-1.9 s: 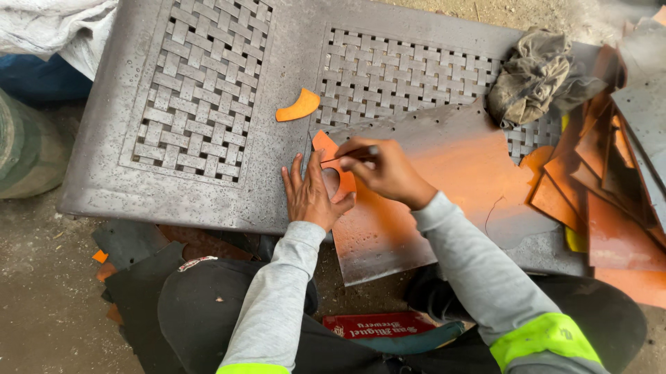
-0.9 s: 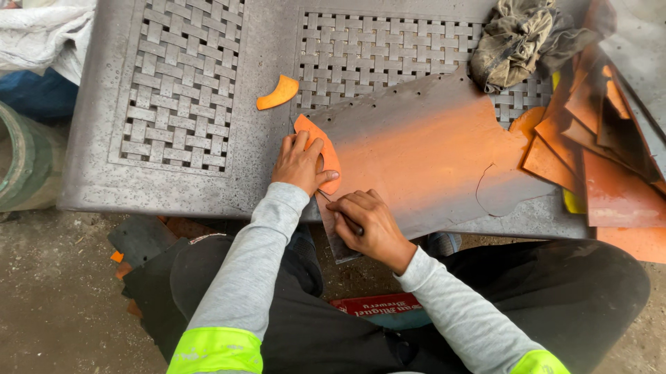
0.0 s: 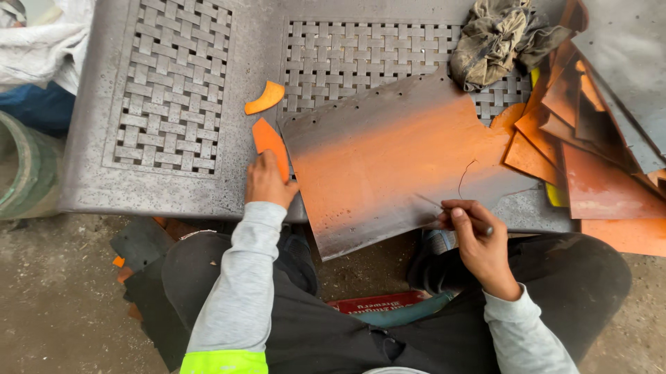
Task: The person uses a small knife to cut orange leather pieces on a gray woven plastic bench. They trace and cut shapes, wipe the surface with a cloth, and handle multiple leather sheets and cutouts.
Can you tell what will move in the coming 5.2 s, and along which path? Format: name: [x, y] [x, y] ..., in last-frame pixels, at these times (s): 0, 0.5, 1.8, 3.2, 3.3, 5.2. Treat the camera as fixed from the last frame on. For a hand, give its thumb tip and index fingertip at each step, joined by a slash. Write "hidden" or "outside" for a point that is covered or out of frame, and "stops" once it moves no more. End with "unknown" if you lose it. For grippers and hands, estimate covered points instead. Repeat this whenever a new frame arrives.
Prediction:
wooden-handled awl-like knife: [456, 214] [470, 208] [388, 150] [483, 102] [484, 114] hidden
pale orange notched curved template: [272, 149] [274, 182] [360, 160] [352, 160] stops
large orange and gray sheet: [401, 164] [401, 164] [401, 164] [374, 167] [367, 171] [401, 170]
left hand: [291, 182]/[272, 159] [251, 202]/[255, 192] [272, 108]/[270, 107] [287, 119]/[275, 104] [286, 116]/[274, 101] unknown
right hand: [456, 208]/[446, 202] [460, 210]/[452, 202] [365, 162]/[370, 151] [469, 123]/[470, 113] [470, 136]/[470, 123] unknown

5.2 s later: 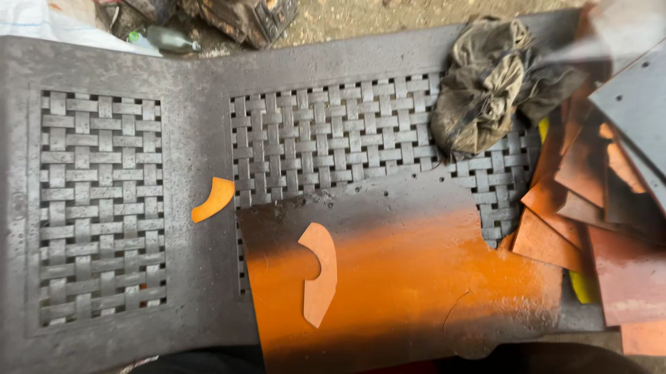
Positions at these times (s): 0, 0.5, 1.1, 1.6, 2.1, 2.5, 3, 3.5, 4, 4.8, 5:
wooden-handled awl-like knife: hidden hidden hidden [340, 269] [330, 266] [328, 263] [328, 263] [330, 260] [329, 261] stops
pale orange notched curved template: [325, 271] [325, 271] [325, 271] [314, 265] [307, 256] [310, 250] stops

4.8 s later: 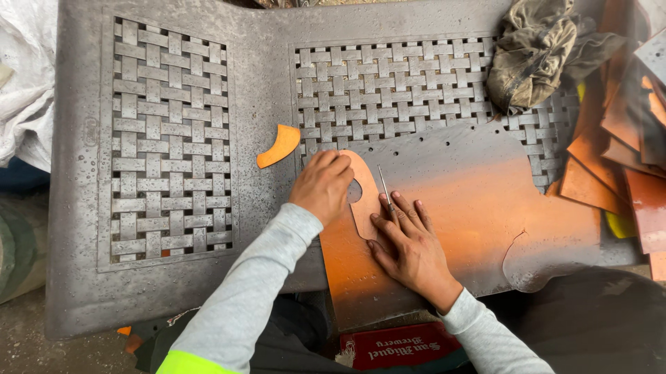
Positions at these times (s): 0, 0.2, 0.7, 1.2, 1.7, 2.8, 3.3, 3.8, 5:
wooden-handled awl-like knife: [390, 205] [396, 206] [408, 135] [389, 128] [380, 127] [382, 142] [386, 134] [384, 178] [379, 125]
left hand: [346, 188]/[349, 174] [363, 224]/[360, 176] [371, 240]/[364, 178] [374, 241]/[366, 180] [372, 237]/[366, 180] [371, 236]/[366, 182] [371, 239]/[365, 183] [370, 238]/[367, 176] [368, 240]/[361, 181]
right hand: [372, 242]/[374, 216] [375, 244]/[379, 212] [405, 132]/[400, 132] [383, 122]/[380, 129] [368, 125]/[370, 133] [366, 136]/[379, 146] [373, 130]/[371, 136] [372, 183]/[369, 167] [367, 121]/[365, 131]

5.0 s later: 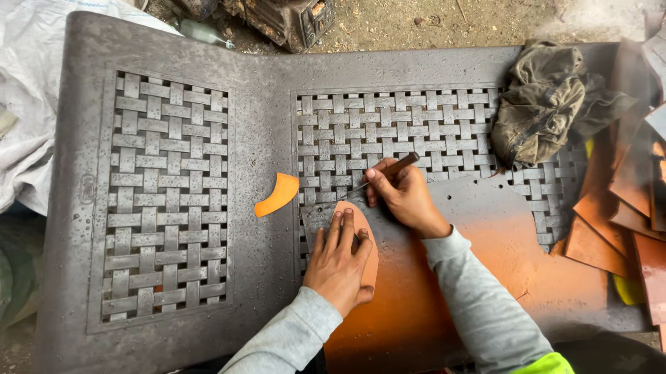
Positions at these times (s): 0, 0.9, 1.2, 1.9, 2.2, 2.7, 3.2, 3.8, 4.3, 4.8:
wooden-handled awl-like knife: [382, 176] [386, 190] [403, 207] [420, 299] [416, 331] [373, 350] [351, 332] [372, 338] [408, 340] [400, 307]
left hand: [370, 295]/[363, 232] [369, 292]/[364, 231] [370, 293]/[365, 230] [373, 288]/[366, 228] [373, 291]/[366, 229] [368, 252]/[370, 224] [364, 269]/[372, 228] [360, 265]/[371, 225] [358, 268]/[373, 226] [353, 241]/[363, 225]
right hand: [370, 172]/[368, 181] [372, 185]/[375, 196] [388, 197]/[391, 213] [412, 281]/[409, 300] [406, 312]/[402, 330] [367, 355]/[364, 337] [343, 323]/[346, 306] [366, 338]/[365, 330] [402, 346]/[405, 345] [383, 307]/[388, 300]

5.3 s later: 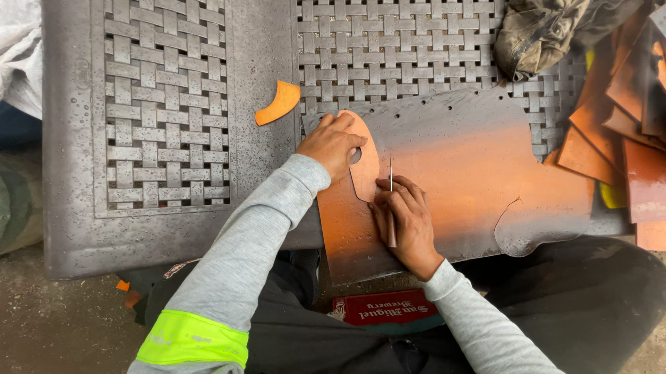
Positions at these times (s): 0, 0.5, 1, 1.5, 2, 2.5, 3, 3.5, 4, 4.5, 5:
wooden-handled awl-like knife: [391, 203] [373, 235] [356, 215] [372, 226] [410, 220] [436, 85] [351, 66] [345, 67] [351, 56] [423, 111] [381, 142]
pale orange notched curved template: [365, 155] [367, 157] [369, 157] [368, 155] [366, 154] [363, 139] [358, 133] [357, 131] [360, 131] [368, 150] [369, 153]
left hand: [352, 155]/[365, 142] [357, 179]/[366, 143] [357, 183]/[371, 141] [355, 181]/[372, 139] [353, 170]/[371, 141] [381, 154]/[370, 137] [382, 150]/[375, 140] [385, 152]/[379, 138] [381, 151]/[374, 139] [367, 185]/[361, 131] [366, 187]/[337, 113]
right hand: [375, 204]/[379, 198] [367, 226]/[369, 213] [349, 211]/[347, 200] [367, 227]/[364, 226] [412, 221]/[404, 222] [418, 90]/[415, 90] [339, 72]/[345, 79] [335, 75]/[341, 81] [345, 66]/[350, 66] [415, 108]/[411, 110] [372, 145]/[368, 138]

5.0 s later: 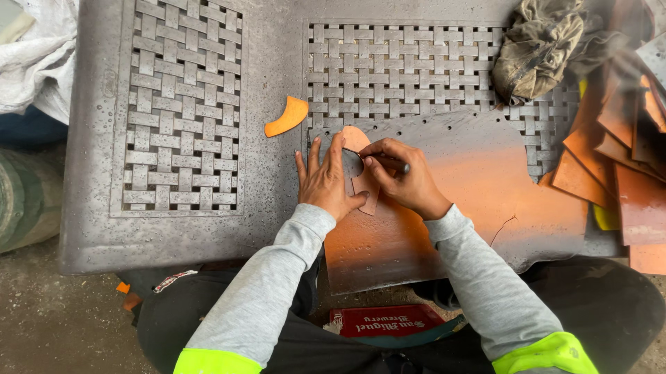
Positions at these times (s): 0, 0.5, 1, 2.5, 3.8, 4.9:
wooden-handled awl-like knife: [377, 159] [372, 172] [389, 151] [366, 135] [515, 228] [471, 232]
pale orange notched curved template: [366, 169] [362, 170] [365, 167] [366, 166] [300, 201] [420, 237]
left hand: [362, 201]/[337, 130] [362, 204]/[345, 141] [362, 202]/[343, 139] [361, 199]/[345, 139] [310, 243]/[299, 212] [407, 242]/[408, 231]
right hand: [368, 161]/[365, 155] [363, 171]/[363, 167] [374, 144]/[379, 156] [357, 142]/[365, 141] [499, 219]/[499, 204] [451, 250]/[448, 225]

